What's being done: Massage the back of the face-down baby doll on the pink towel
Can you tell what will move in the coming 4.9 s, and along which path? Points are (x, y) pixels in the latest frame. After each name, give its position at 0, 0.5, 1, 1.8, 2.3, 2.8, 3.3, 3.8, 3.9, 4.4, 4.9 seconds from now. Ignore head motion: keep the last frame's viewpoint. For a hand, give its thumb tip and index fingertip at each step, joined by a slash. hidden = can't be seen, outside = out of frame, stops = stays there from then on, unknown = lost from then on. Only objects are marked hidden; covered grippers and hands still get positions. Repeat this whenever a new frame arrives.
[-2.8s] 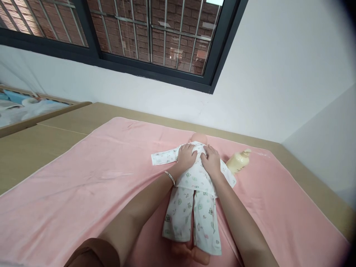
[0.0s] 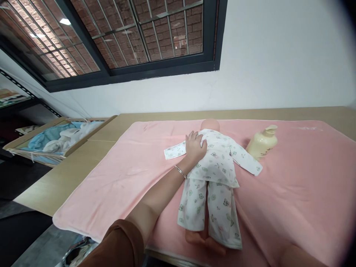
left hand: (204, 141)/(204, 136) (205, 139)/(204, 133) (238, 126)/(248, 128) (248, 132)/(262, 137) (209, 126)/(229, 127) (191, 126)/(206, 120) (179, 122)/(205, 116) (186, 128)/(213, 120) (165, 120)/(194, 112) (205, 141)/(219, 122) (160, 120)/(181, 110)

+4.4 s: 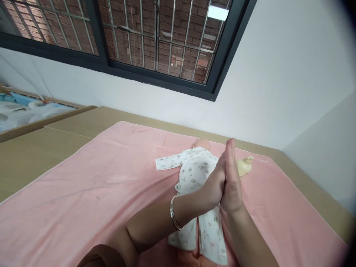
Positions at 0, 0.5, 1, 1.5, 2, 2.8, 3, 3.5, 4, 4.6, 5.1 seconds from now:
left hand: (231, 162)/(235, 148) (188, 135)/(201, 130) (198, 142)/(202, 144) (196, 153)/(198, 151) (196, 153)/(198, 153) (196, 154)/(198, 151) (196, 154)/(198, 151) (197, 154)/(198, 151) (200, 156)/(201, 153) (198, 153)/(200, 152) (196, 151)/(200, 153)
right hand: (232, 182)/(231, 146) (194, 197)/(196, 156) (208, 155)/(203, 149) (202, 158)/(203, 151) (203, 157)/(202, 153) (200, 159)/(202, 151) (203, 158)/(206, 152) (204, 158)/(205, 153) (204, 156)/(203, 152) (201, 162)/(200, 153) (200, 160)/(203, 152)

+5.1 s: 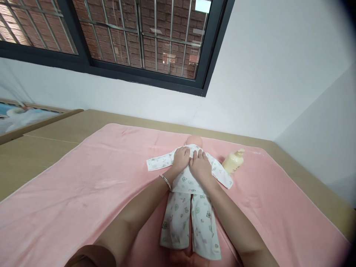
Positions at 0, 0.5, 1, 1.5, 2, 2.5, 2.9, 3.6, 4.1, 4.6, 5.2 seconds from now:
right hand: (192, 157)/(195, 149) (197, 154)/(197, 151) (195, 154)/(196, 149) (195, 154)/(197, 149) (196, 155)/(198, 150) stops

